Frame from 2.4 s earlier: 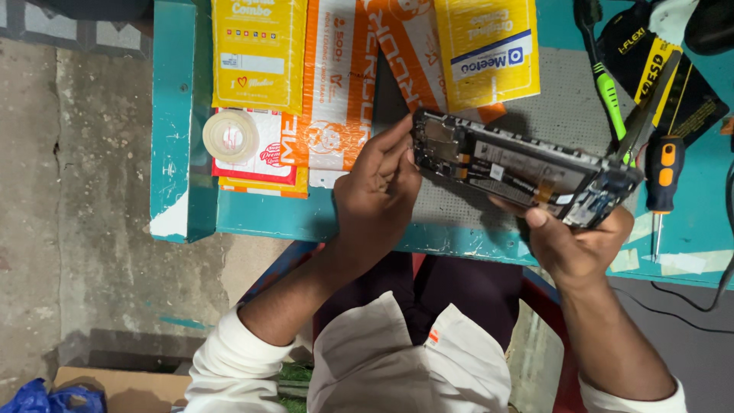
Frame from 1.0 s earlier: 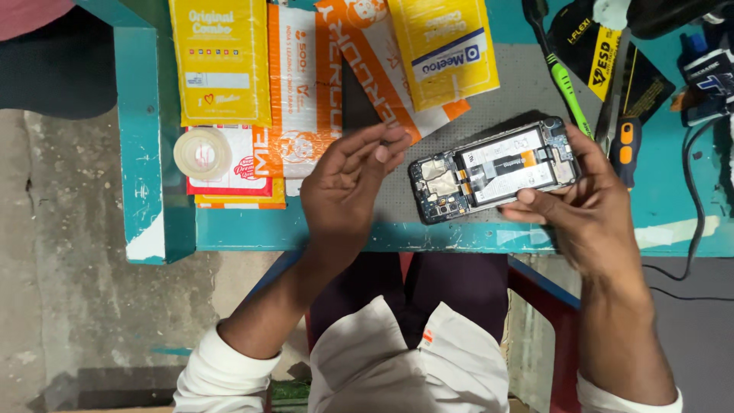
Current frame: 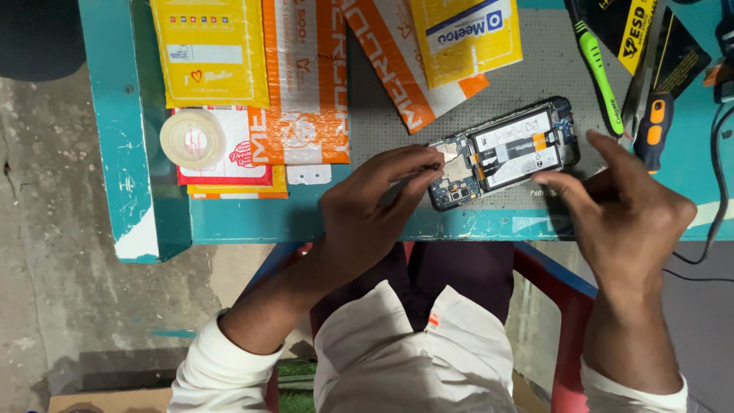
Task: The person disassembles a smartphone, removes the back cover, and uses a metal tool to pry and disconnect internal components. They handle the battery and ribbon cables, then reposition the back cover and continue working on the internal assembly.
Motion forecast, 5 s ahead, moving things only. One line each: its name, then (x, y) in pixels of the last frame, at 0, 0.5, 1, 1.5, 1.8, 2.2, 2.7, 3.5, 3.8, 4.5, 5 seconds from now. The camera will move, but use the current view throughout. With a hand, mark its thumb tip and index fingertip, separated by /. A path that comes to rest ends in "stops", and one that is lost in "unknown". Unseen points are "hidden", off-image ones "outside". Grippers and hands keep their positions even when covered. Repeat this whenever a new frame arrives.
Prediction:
green and black toothbrush: (592, 53) (592, 53) (597, 51) (529, 144) (521, 145) (519, 153) (522, 149) (526, 147) (522, 150) (540, 165) (542, 156)
left hand: (431, 175)/(428, 155) (434, 178)/(428, 156) (426, 179)/(442, 167) (415, 163)/(419, 134) (410, 159)/(415, 137) (409, 152)/(417, 133) (406, 147)/(413, 125) (415, 148)/(420, 124) (414, 145)/(419, 123) stops
right hand: (545, 177)/(597, 138) (513, 169)/(523, 146) (608, 83)/(622, 70) (528, 153)/(532, 127) (520, 148)/(497, 141) (523, 161)/(499, 147) (523, 166)/(499, 150) (545, 166)/(518, 151) (541, 169)/(515, 149) (510, 180)/(504, 141) (521, 165)/(494, 132)

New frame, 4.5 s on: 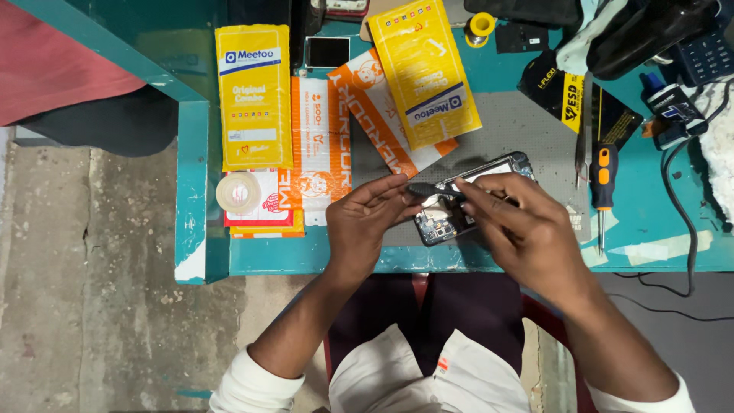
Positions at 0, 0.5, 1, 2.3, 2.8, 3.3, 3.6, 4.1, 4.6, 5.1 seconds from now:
green and black toothbrush: (487, 198) (492, 195) (511, 192) (526, 185) (495, 195) (479, 208) (479, 216) (473, 219) stops
right hand: (475, 215)/(461, 184) (485, 206)/(456, 181) (497, 199)/(475, 180) (518, 194)/(482, 182) (482, 205)/(465, 185) (471, 216)/(450, 196) (467, 227)/(451, 202) (461, 220)/(449, 199) (455, 224)/(443, 201) (459, 221)/(449, 199)

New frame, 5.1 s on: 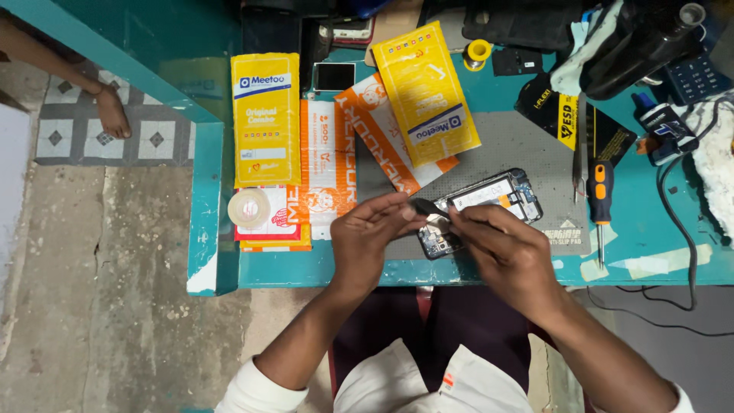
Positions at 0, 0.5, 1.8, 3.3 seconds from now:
green and black toothbrush: (474, 232) (467, 235) (463, 233) (501, 236)
right hand: (460, 234)/(449, 212) (454, 235)/(445, 214) (450, 240)/(440, 220) (489, 230)/(481, 210)

